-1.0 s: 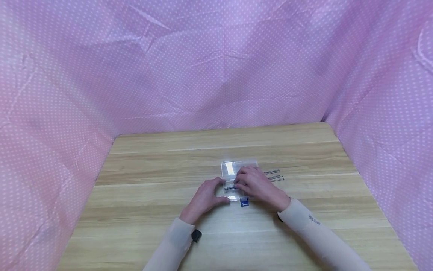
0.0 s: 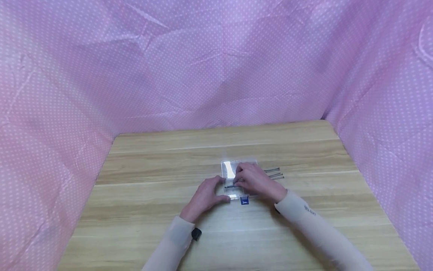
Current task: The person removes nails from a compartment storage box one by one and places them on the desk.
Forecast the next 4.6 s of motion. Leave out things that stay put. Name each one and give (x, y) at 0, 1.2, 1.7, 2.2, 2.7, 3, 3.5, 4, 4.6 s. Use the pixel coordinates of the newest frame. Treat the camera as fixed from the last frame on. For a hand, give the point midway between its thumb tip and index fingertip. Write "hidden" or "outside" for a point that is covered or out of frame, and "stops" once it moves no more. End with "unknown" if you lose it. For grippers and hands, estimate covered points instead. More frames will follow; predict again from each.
long dark metal nail: hidden (236, 184) (237, 182) (238, 180) (244, 179) (248, 179) (256, 179) (264, 179) (270, 180)
right hand: (233, 187) (234, 188) (235, 185) (236, 183) (242, 182) (246, 183) (253, 183) (262, 183) (269, 182)

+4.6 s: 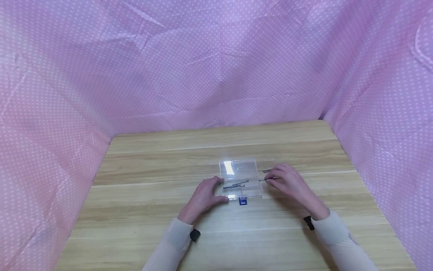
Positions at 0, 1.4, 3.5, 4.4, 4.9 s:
long dark metal nail: (268, 180) (277, 182) stops
right hand: (267, 182) (277, 184) (273, 184) (270, 172) (257, 175)

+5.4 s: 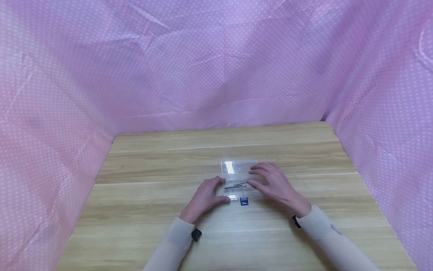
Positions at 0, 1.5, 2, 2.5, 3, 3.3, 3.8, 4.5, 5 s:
right hand: (248, 179) (236, 186) (236, 186) (236, 187) (235, 187) (235, 186) (237, 186) (237, 183) (242, 180)

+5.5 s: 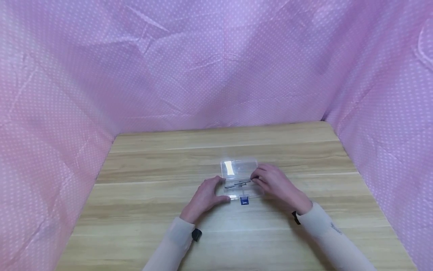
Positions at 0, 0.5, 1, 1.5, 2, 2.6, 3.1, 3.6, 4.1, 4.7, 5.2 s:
long dark metal nail: (251, 180) (260, 180) (265, 180) (272, 180) (276, 182) (279, 184) stops
right hand: (252, 182) (261, 182) (269, 182) (275, 183) (280, 185) stops

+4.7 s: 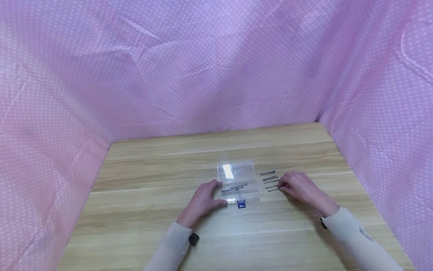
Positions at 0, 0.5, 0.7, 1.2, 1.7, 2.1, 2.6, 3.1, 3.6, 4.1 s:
right hand: (280, 191) (279, 189) (278, 186) (269, 182) (250, 184) (238, 188) (237, 190) stops

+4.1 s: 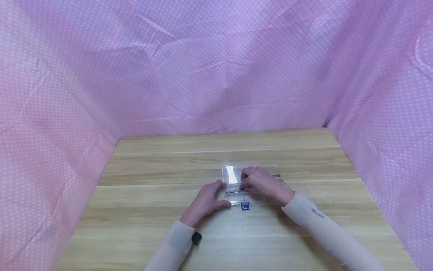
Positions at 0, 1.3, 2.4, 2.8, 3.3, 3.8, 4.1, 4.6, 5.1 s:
long dark metal nail: hidden (241, 189) (240, 189) (242, 188) (246, 187) (253, 187) (258, 185) (266, 184) (274, 184)
right hand: (240, 193) (241, 191) (238, 191) (241, 189) (247, 189) (253, 188) (259, 188) (266, 187) (276, 187)

